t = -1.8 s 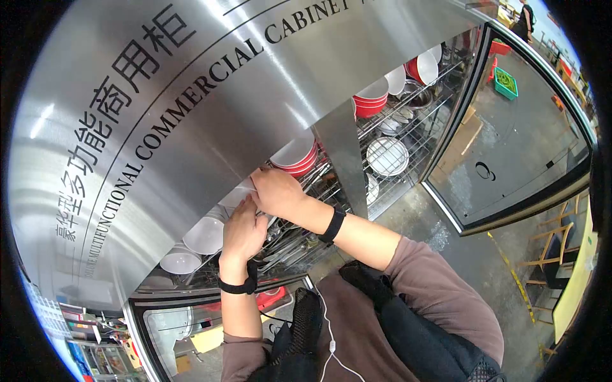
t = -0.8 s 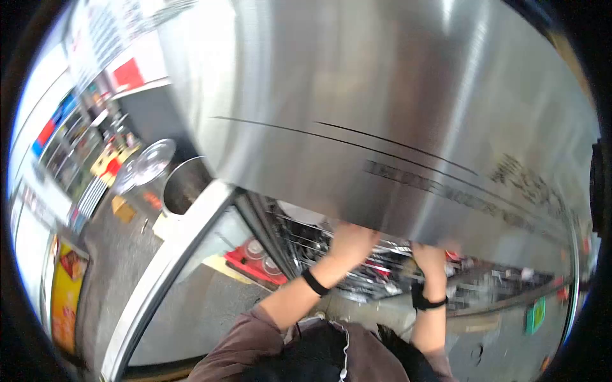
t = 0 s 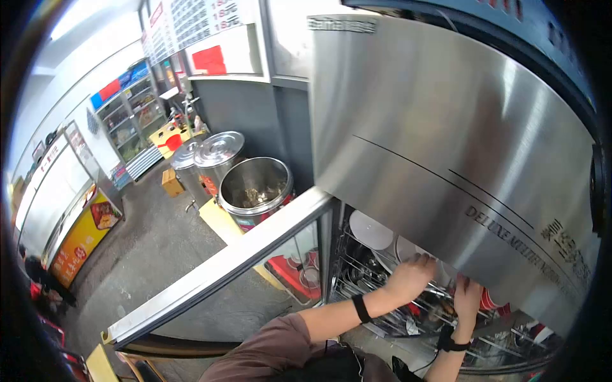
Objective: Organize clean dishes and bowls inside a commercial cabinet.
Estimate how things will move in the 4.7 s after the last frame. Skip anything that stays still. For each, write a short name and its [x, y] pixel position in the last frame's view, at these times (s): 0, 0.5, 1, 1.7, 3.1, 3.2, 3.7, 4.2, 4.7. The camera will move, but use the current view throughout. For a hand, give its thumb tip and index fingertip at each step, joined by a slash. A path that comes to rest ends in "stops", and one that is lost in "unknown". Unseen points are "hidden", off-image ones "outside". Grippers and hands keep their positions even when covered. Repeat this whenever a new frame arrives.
stack of small white bowls: [438, 272] [446, 290] [443, 288] [438, 286] hidden hidden [443, 280] [447, 280] [449, 282]
small white bowl: hidden hidden hidden hidden hidden hidden hidden [419, 260] [445, 281]
left hand: [425, 276]/[426, 267] [444, 302]/[453, 294] [451, 288]/[457, 279] [439, 276]/[440, 263] [452, 284]/[457, 277] [451, 281]/[456, 275] [424, 268]/[419, 259] [433, 263]/[433, 253] [440, 297]/[452, 286]
right hand: [462, 278]/[466, 271] [459, 279]/[466, 271] [466, 283]/[475, 268] [460, 281]/[468, 268] [465, 281]/[464, 284] [463, 282]/[462, 284] [460, 283]/[468, 272] [462, 283]/[468, 272] [468, 285]/[473, 273]

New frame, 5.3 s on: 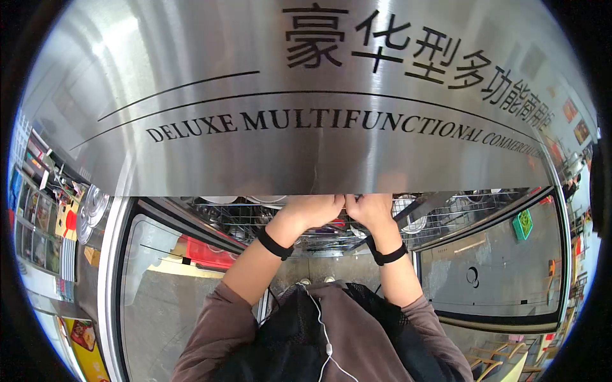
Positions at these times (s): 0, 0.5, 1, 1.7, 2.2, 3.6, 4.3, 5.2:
stack of small white bowls: [330, 193] [328, 193] [331, 178] [331, 186] [326, 191] [326, 189] [332, 180] [324, 167]
small white bowl: [268, 199] [276, 194] [286, 191] [321, 193] hidden hidden hidden hidden
left hand: [341, 191]/[337, 189] [297, 190]/[289, 184] [306, 221]/[305, 204] [340, 210]/[334, 203] [293, 191]/[284, 187] [344, 214]/[342, 199] [328, 191]/[318, 164] [315, 176]/[322, 138]
right hand: [350, 187]/[352, 172] [350, 189]/[355, 172] [344, 187]/[350, 176] [350, 189]/[355, 178] [346, 188]/[351, 186] [353, 190]/[364, 203] [354, 199]/[369, 202] [344, 180]/[368, 152]

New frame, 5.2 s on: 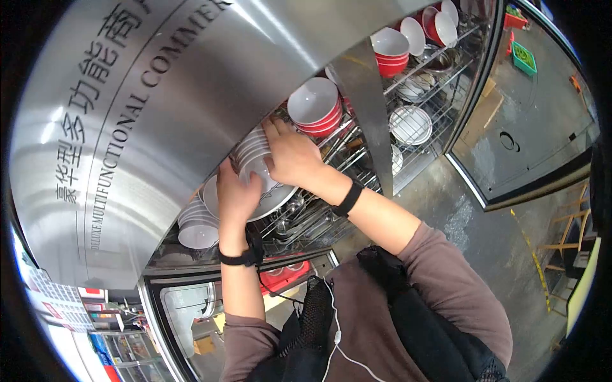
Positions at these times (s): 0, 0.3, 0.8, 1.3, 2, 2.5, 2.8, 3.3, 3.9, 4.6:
stack of small white bowls: [257, 159] [259, 166] [264, 172] [272, 163] stops
red bowl with white interior: [389, 44] [389, 44] [389, 44] [389, 44] [391, 48] [456, 18] [466, 9] [460, 22] hidden hidden
left hand: [245, 175]/[224, 144] [240, 211]/[239, 200] [240, 206]/[239, 198] [249, 213]/[244, 204] [263, 197]/[246, 190] [261, 199]/[247, 195] [261, 199]/[247, 194] [264, 197]/[248, 193] stops
right hand: [271, 159]/[269, 120] [267, 167]/[265, 134] [273, 175]/[264, 147] [395, 103]/[391, 91] [399, 52]/[399, 53] [451, 37]/[453, 34] [461, 14]/[463, 15] [444, 13]/[441, 15] [445, 14]/[437, 10] [407, 57]/[402, 53]

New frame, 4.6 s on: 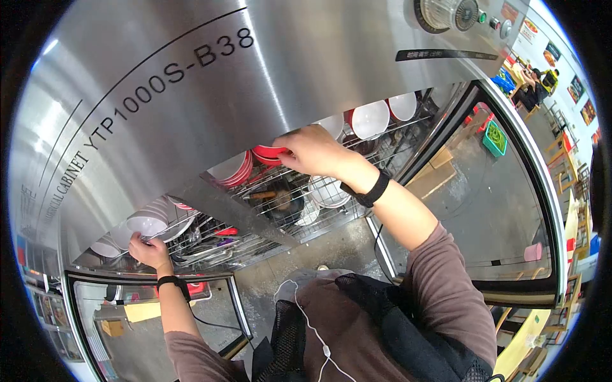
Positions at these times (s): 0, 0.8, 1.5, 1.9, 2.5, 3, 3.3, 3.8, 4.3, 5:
red bowl with white interior: [274, 149] [374, 117] [366, 113] stops
red bowl with white interior: hidden [275, 151] [275, 151] [275, 151] [275, 147] [318, 132] [320, 130] [323, 127] [321, 133] hidden
right hand: [283, 157]/[282, 150] [367, 132]/[368, 124] [354, 121]/[355, 118] [325, 137]/[326, 131] [270, 159]/[274, 152] [309, 144]/[315, 138] [303, 143]/[313, 141] [300, 141]/[303, 122] [262, 165]/[249, 155] [302, 158]/[307, 151]

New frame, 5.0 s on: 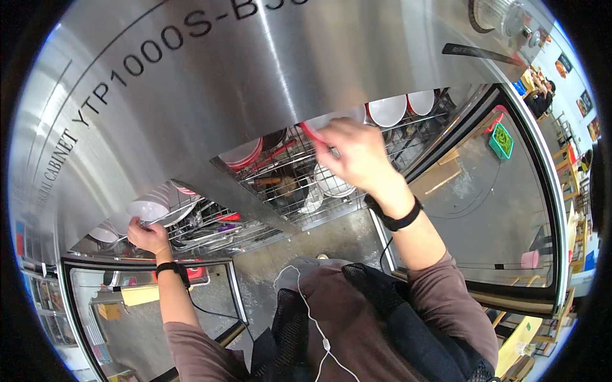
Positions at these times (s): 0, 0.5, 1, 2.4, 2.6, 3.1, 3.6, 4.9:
red bowl with white interior: [330, 124] [336, 119] [331, 115] [347, 120] stops
red bowl with white interior: hidden hidden hidden [386, 109] [431, 100] [425, 98] [418, 97] [419, 105]
right hand: [320, 146]/[325, 139] [324, 136]/[331, 132] [315, 129]/[319, 115] [366, 126]/[369, 113] [418, 116]/[422, 107] [412, 110]/[414, 110] [407, 102]/[396, 87] [266, 97]/[263, 88]

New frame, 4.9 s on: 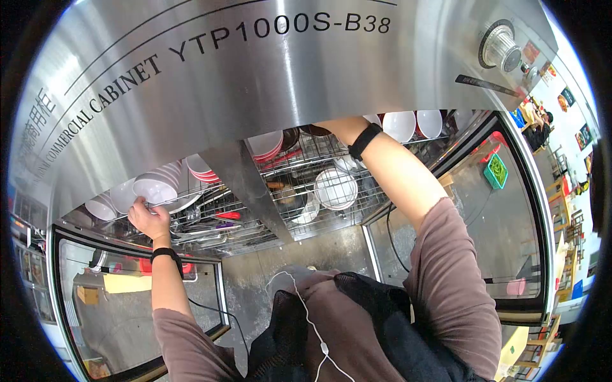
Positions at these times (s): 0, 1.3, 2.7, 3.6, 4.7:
right hand: [300, 98]/[297, 90] [425, 132]/[425, 128] [319, 136]/[315, 125] [299, 123]/[299, 112] [341, 154]/[353, 149]

